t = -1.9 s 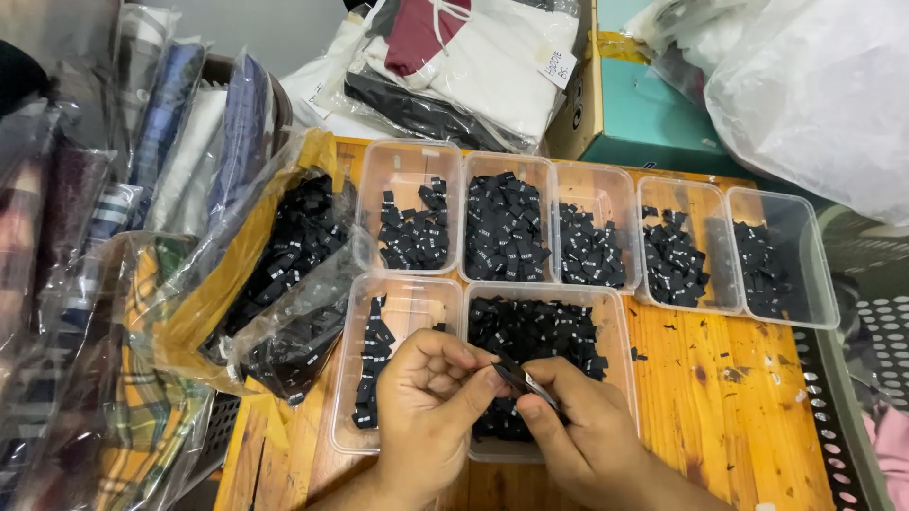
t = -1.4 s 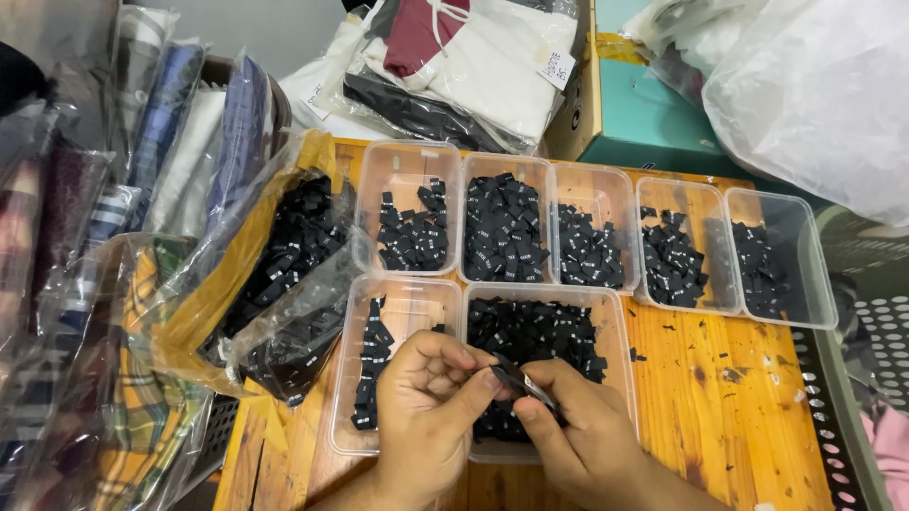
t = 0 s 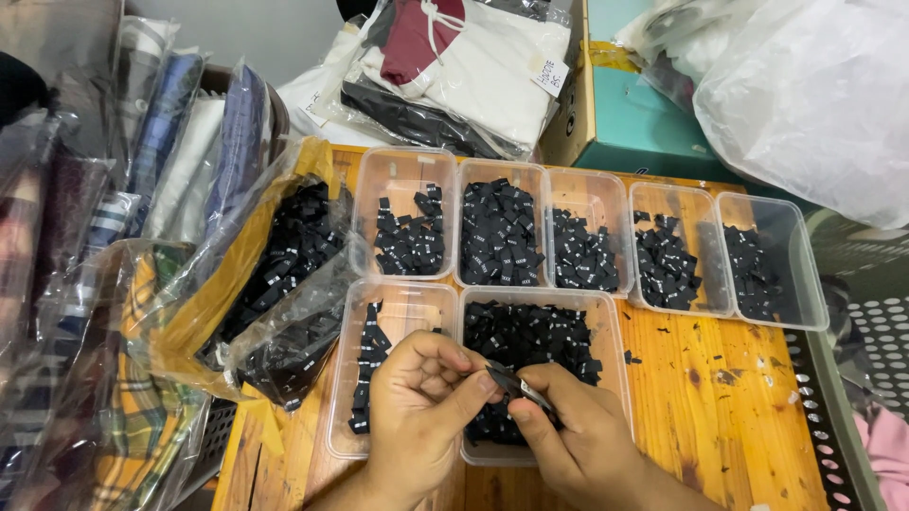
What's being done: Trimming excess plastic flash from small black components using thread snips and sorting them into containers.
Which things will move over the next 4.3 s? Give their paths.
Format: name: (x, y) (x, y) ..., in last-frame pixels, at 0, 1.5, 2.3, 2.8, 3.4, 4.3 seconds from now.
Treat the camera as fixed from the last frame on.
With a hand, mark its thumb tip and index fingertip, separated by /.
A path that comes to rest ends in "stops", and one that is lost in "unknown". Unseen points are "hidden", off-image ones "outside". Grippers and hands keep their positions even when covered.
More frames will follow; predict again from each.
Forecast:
black thread snips: (524, 387) (564, 364) (567, 363) (544, 371) (519, 401) (525, 400)
small black tag: (486, 366) (523, 377) (509, 375) (500, 369) (489, 386) (495, 388)
left hand: (490, 378)/(466, 367) (541, 417)/(513, 367) (511, 385)/(499, 375) (493, 372)/(490, 366) (485, 388)/(483, 388) (492, 390)/(489, 390)
right hand: (522, 407)/(514, 391) (546, 375)/(553, 384) (545, 377)/(534, 364) (556, 381)/(519, 387) (522, 421)/(511, 410) (527, 421)/(514, 412)

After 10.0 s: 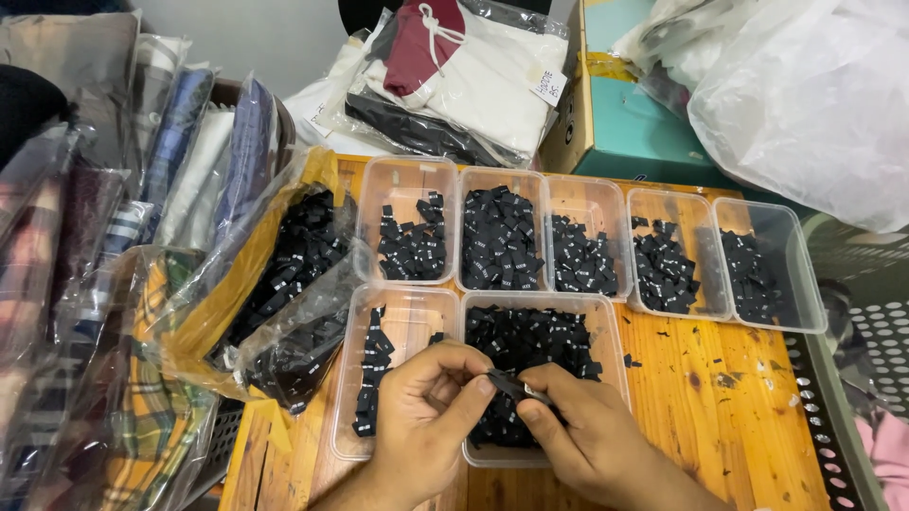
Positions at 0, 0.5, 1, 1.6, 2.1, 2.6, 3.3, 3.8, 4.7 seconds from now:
black thread snips: (524, 389) (525, 388) (525, 390) (522, 391) (553, 359) (570, 354) (570, 360) (537, 351) (580, 346)
left hand: (489, 378)/(488, 375) (492, 378)/(491, 375) (488, 379)/(488, 376) (486, 380)/(484, 376) (510, 383)/(499, 351) (494, 378)/(508, 360) (416, 346)/(425, 332) (432, 352)/(437, 337) (517, 377)/(531, 352)
right hand: (527, 407)/(518, 398) (529, 405)/(517, 399) (529, 407)/(516, 398) (524, 408)/(516, 399) (557, 373)/(531, 375) (552, 374)/(558, 386) (556, 379)/(556, 377) (537, 376)/(536, 343) (546, 369)/(589, 370)

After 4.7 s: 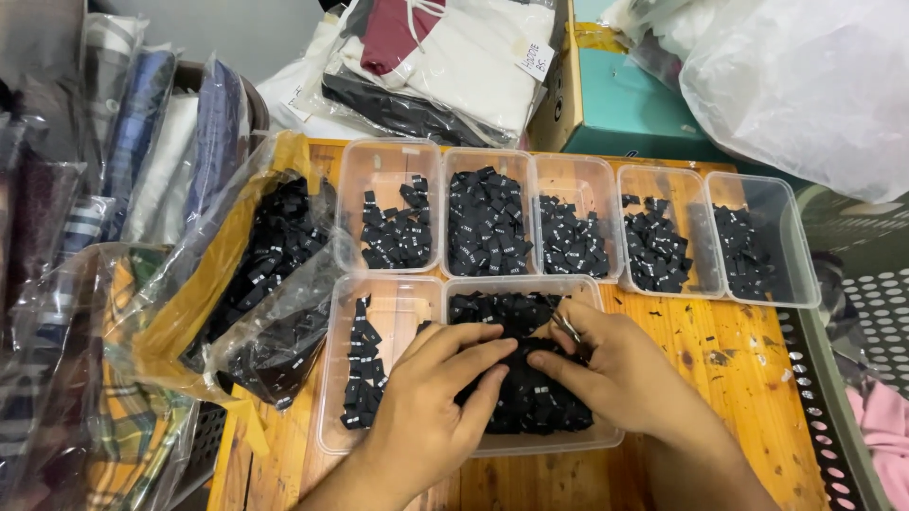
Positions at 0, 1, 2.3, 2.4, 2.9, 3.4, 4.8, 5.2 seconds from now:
black thread snips: (568, 331) (599, 344) (601, 338) (605, 337) (604, 338) (570, 343) (512, 369) (509, 367)
small black tag: hidden (522, 381) (511, 378) (513, 377) (509, 370) (491, 349) (480, 358) (481, 357)
left hand: (501, 367)/(515, 341) (511, 385)/(510, 382) (507, 377)/(508, 373) (499, 377)/(501, 374) (500, 386)/(490, 350) (485, 361)/(497, 337) (476, 362)/(485, 366) (478, 362)/(484, 363)
right hand: (533, 356)/(577, 355) (534, 375)/(589, 372) (534, 365)/(591, 368) (537, 365)/(592, 368) (536, 365)/(587, 368) (558, 353)/(557, 373) (522, 386)/(518, 397) (518, 384)/(516, 398)

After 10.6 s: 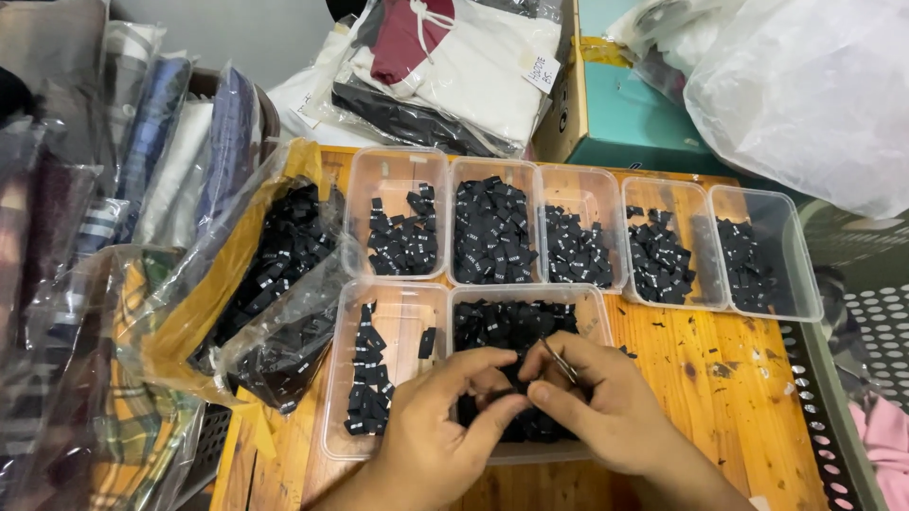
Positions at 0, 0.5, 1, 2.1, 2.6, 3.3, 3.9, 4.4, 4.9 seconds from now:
black thread snips: (562, 366) (591, 341) (581, 352) (577, 357) (580, 347) (575, 352) (543, 358) (526, 376) (519, 381)
small black tag: (516, 376) (525, 370) (535, 364) (522, 385) (524, 382) (522, 389) (504, 369) (501, 370) (492, 373)
left hand: (518, 397)/(510, 360) (512, 390)/(499, 389) (525, 401)/(521, 365) (505, 412)/(496, 384) (503, 398)/(514, 392) (510, 402)/(513, 392) (499, 383)/(498, 366) (493, 379)/(495, 367) (488, 380)/(488, 380)
right hand: (533, 386)/(527, 378) (559, 352)/(562, 372) (548, 357)/(545, 374) (538, 377)/(541, 390) (545, 367)/(550, 380) (540, 373)/(545, 385) (555, 372)/(531, 382) (538, 385)/(516, 409) (528, 399)/(516, 407)

